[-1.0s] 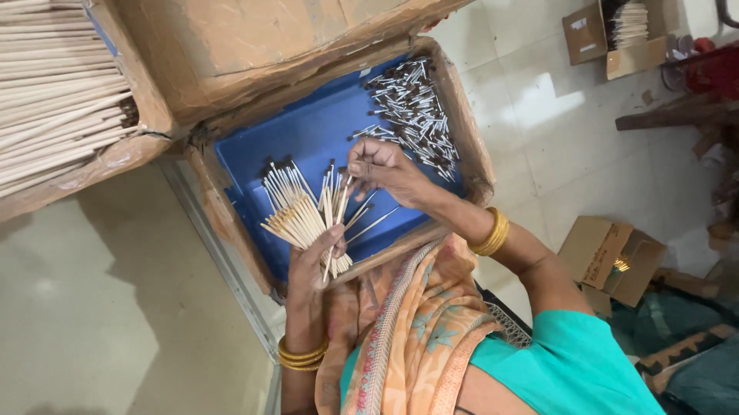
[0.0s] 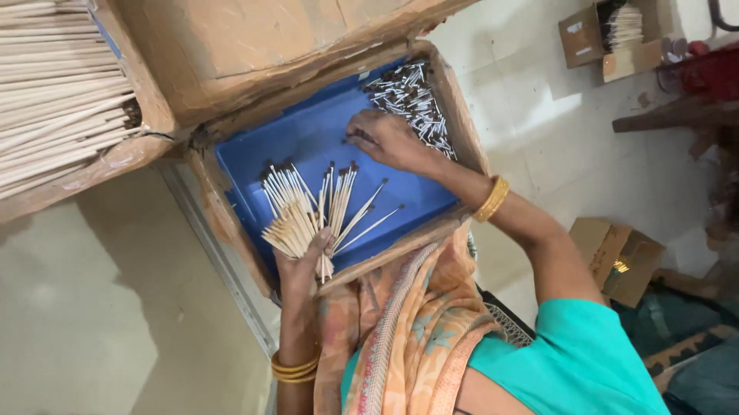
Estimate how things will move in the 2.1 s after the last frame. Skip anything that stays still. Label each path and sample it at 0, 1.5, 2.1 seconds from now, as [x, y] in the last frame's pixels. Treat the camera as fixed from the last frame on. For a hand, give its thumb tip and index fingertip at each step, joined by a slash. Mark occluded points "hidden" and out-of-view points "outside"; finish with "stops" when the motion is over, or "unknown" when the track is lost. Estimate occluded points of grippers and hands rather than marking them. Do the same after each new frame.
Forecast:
bundle of wooden brush handles: [298, 236] [295, 226] [339, 240]
brush tip with metal ferrule: [351, 137] [339, 176] [353, 196]
left hand: [326, 228]/[315, 221] [323, 226]/[321, 217] [338, 244]/[330, 229]
right hand: [358, 143]/[354, 134] [344, 166]/[342, 166] [358, 184]/[361, 188]

